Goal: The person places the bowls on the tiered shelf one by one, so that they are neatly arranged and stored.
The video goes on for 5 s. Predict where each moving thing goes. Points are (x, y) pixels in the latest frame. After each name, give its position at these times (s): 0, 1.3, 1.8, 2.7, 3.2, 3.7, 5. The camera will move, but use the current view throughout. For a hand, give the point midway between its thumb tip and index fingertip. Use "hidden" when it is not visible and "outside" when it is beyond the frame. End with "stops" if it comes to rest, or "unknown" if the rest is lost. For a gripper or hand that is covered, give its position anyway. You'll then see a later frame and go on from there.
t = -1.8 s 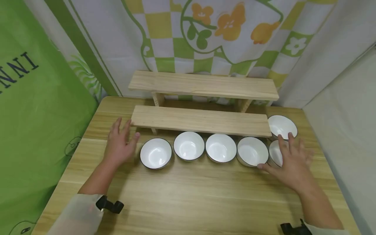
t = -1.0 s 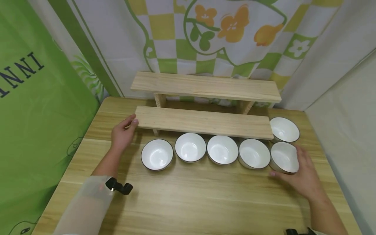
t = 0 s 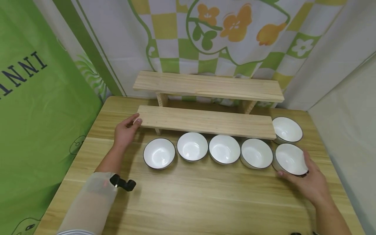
white bowl with dark rim: (291, 159) (295, 154) (291, 151) (278, 138) (273, 134) (265, 129) (243, 114)
right hand: (294, 160) (298, 155) (295, 152) (283, 140) (277, 136) (270, 130) (248, 114)

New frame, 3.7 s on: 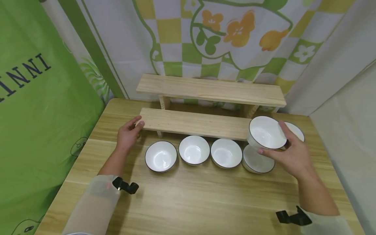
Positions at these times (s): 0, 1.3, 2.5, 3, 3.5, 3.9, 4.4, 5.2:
white bowl with dark rim: (267, 133) (245, 118) (227, 106) (218, 102) (209, 96) (202, 90) (194, 86) (182, 81)
right hand: (272, 135) (250, 118) (232, 108) (223, 102) (214, 96) (207, 90) (200, 86) (188, 82)

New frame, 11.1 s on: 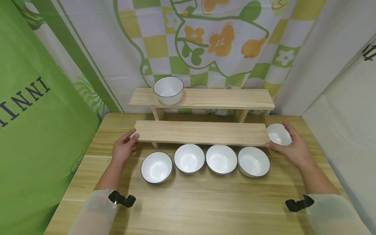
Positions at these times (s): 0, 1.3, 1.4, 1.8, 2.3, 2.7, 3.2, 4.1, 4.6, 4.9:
white bowl with dark rim: (280, 136) (281, 136) (281, 136) (281, 136) (288, 135) (290, 134) (291, 132) (283, 124) (276, 120) (270, 118)
right hand: (277, 131) (284, 136) (284, 136) (285, 136) (292, 135) (296, 134) (296, 131) (289, 123) (282, 119) (278, 116)

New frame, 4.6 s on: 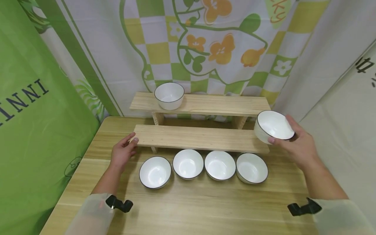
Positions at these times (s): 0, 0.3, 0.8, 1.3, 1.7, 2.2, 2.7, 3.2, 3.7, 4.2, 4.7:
white bowl with dark rim: (274, 127) (270, 124) (261, 119) (253, 116) (244, 114) (235, 110) (228, 107) (219, 104) (211, 100) (208, 97) (206, 96)
right hand: (280, 126) (276, 123) (267, 119) (258, 115) (250, 113) (241, 109) (233, 106) (223, 103) (216, 98) (213, 95) (211, 94)

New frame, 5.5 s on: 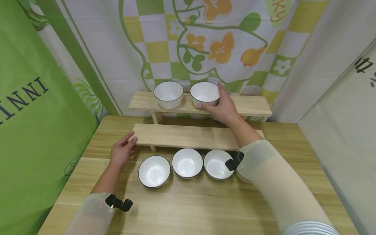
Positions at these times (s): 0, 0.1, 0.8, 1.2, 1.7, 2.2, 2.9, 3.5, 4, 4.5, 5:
right hand: (211, 93) (212, 94) (223, 99) (229, 103) (236, 110) (241, 116) (245, 130) unknown

